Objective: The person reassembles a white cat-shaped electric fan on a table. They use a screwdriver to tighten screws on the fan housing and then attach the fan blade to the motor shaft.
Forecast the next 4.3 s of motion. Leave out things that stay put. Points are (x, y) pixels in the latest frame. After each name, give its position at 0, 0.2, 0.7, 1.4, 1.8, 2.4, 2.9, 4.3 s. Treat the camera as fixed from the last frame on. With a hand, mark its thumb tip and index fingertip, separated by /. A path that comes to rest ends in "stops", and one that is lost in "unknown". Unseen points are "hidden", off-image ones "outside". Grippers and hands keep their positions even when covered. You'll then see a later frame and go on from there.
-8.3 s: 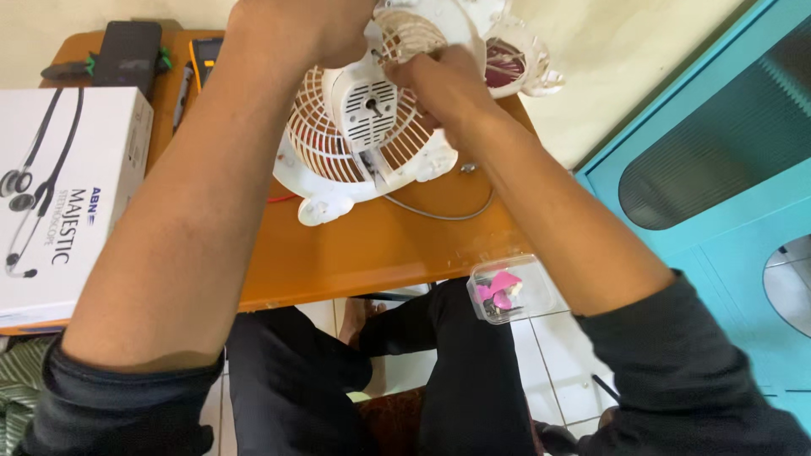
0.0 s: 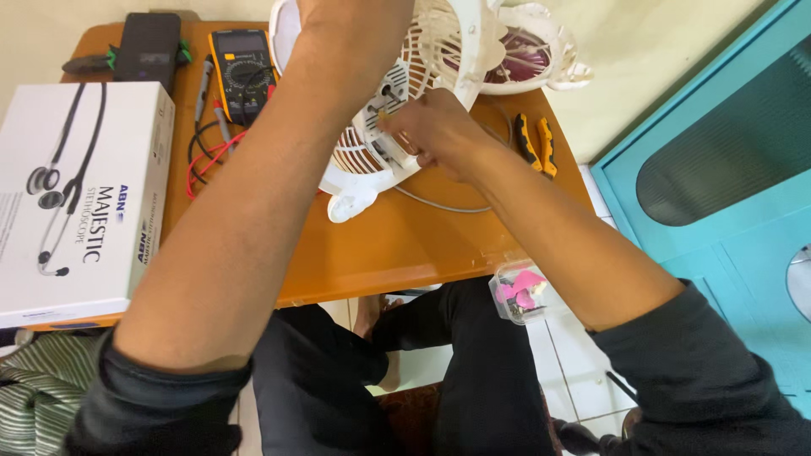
yellow clear-handled screwdriver: (384, 117) (378, 109) (382, 111) (426, 189) (421, 197) stops
right hand: (390, 116)/(404, 127) (401, 131)/(403, 122) (384, 112)/(391, 136) (418, 202)/(411, 179) (439, 162)/(430, 150) (398, 96)/(400, 72) (383, 96)/(395, 96) (385, 96)/(398, 95)

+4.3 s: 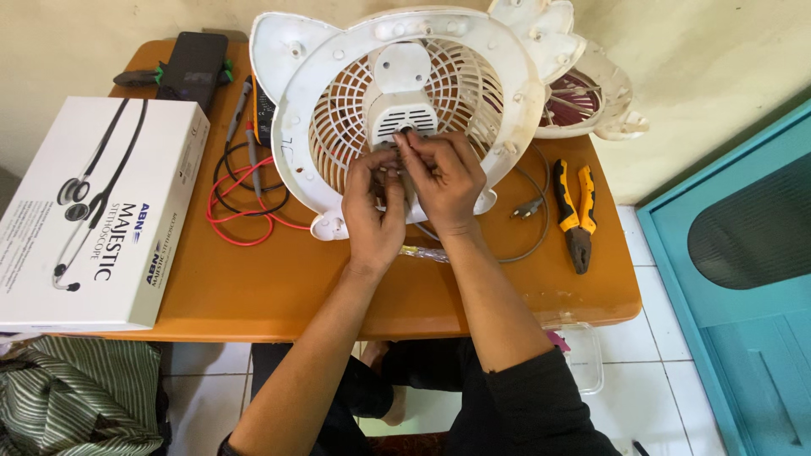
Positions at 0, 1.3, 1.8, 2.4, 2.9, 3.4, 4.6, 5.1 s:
left hand: (392, 173)/(390, 154) (410, 148)/(418, 128) (410, 138)/(405, 126) (414, 144)/(388, 108) (412, 147)/(399, 117) (410, 141)/(390, 102) (406, 140)/(390, 101) (415, 177)/(407, 156)
right hand: (401, 140)/(415, 140) (418, 164)/(439, 106) (420, 163)/(442, 106) (421, 164)/(444, 108) (421, 162)/(444, 106) (421, 164)/(445, 106) (423, 162)/(445, 106) (438, 158)/(460, 114)

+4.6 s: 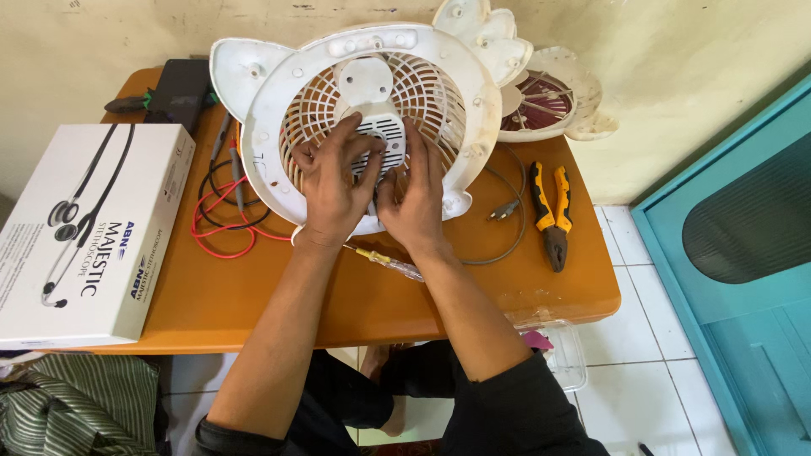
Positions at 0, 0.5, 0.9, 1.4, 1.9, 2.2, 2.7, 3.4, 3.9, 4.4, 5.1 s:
yellow clear-handled screwdriver: (387, 261) (387, 261) (412, 278) (449, 276) (574, 256) (553, 253) (539, 234) stops
white three-blade fan propeller: (511, 98) (511, 98) (511, 98) (511, 98) (511, 98) (511, 98) (511, 98) (525, 61) (546, 52) (604, 115) (366, 204)
left hand: (377, 155)/(356, 120) (386, 190)/(375, 170) (399, 276)/(403, 251) (404, 293)/(411, 263) (549, 266)/(552, 247) (540, 268)/(545, 253) (547, 220)/(550, 179) (524, 64)/(500, 58) (539, 83)/(513, 43) (529, 223)/(500, 173) (336, 249)/(340, 228)
right hand: (396, 175)/(411, 122) (408, 171)/(423, 129) (422, 279)/(421, 253) (477, 296)/(481, 277) (575, 285)/(585, 277) (559, 283)/(572, 277) (572, 199)/(576, 196) (512, 76)/(522, 82) (545, 80)/(552, 80) (597, 159)/(603, 152) (411, 221)/(410, 209)

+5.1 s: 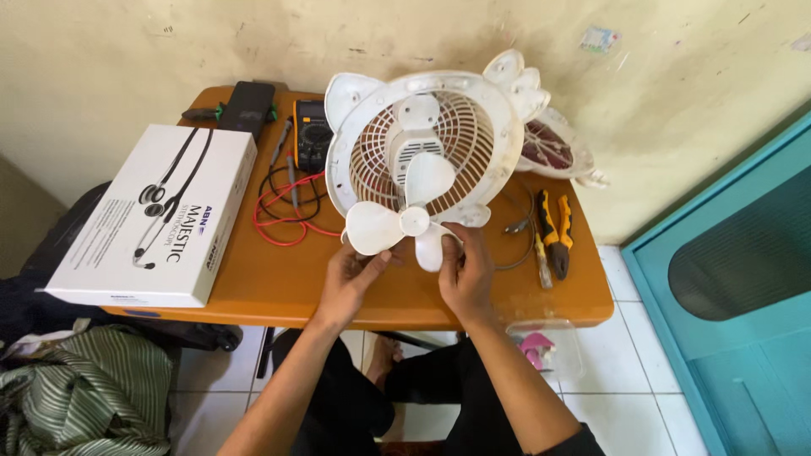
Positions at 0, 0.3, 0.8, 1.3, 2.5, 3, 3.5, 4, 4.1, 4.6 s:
white three-blade fan propeller: (413, 220) (417, 238) (456, 256) (414, 253) (445, 266) (437, 257) (441, 255) (434, 247) (437, 245) (426, 250)
left hand: (383, 255)/(387, 239) (375, 252)/(377, 232) (386, 276)/(378, 231) (373, 254)/(373, 245) (368, 265)/(371, 284) (396, 259)/(385, 249) (385, 265)/(382, 274) (429, 270)/(433, 238) (424, 258)/(431, 234) (398, 234)/(404, 233)
right hand: (446, 237)/(446, 228) (459, 243)/(456, 235) (462, 256)/(449, 262) (473, 232)/(415, 251) (476, 241)/(459, 245) (480, 240)/(466, 241) (485, 238)/(467, 237) (485, 250)/(461, 237) (492, 265)/(467, 238) (425, 268)/(436, 246)

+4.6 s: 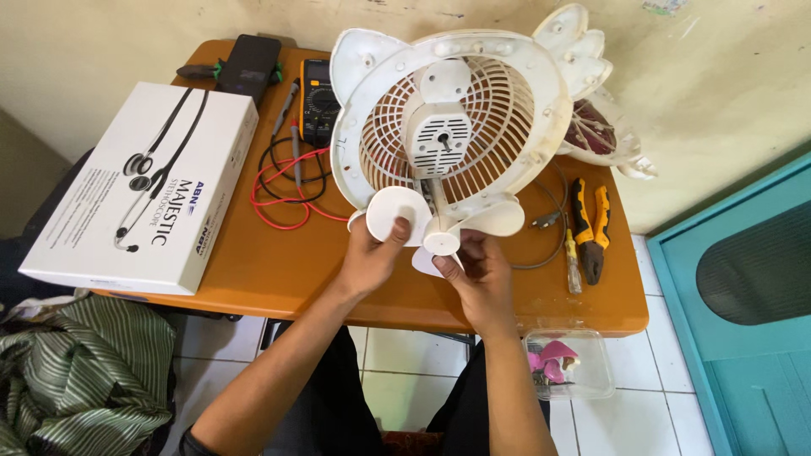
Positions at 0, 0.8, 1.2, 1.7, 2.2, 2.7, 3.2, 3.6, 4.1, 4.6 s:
white cat-shaped fan housing: (442, 127) (442, 127) (442, 127) (442, 127) (442, 127) (442, 127) (442, 127) (443, 124) (449, 129) (450, 141)
white three-blade fan propeller: (441, 239) (522, 226) (509, 223) (448, 232) (445, 252) (454, 245) (469, 205) (472, 164) (511, 180) (491, 142)
left hand: (409, 221)/(416, 218) (429, 252)/(427, 235) (433, 255)/(433, 242) (418, 223)/(407, 194) (419, 229)/(417, 211) (417, 241)/(423, 222) (435, 243)/(429, 225) (366, 192)/(302, 167) (385, 204)/(368, 189) (429, 232)/(349, 184)
right hand: (438, 262)/(452, 236) (515, 251)/(502, 255) (507, 244)/(488, 248) (463, 250)/(476, 238) (478, 255)/(482, 250) (481, 254)/(494, 242) (446, 223)/(494, 191) (474, 184)/(509, 155) (481, 194)/(520, 162) (484, 174)/(487, 155)

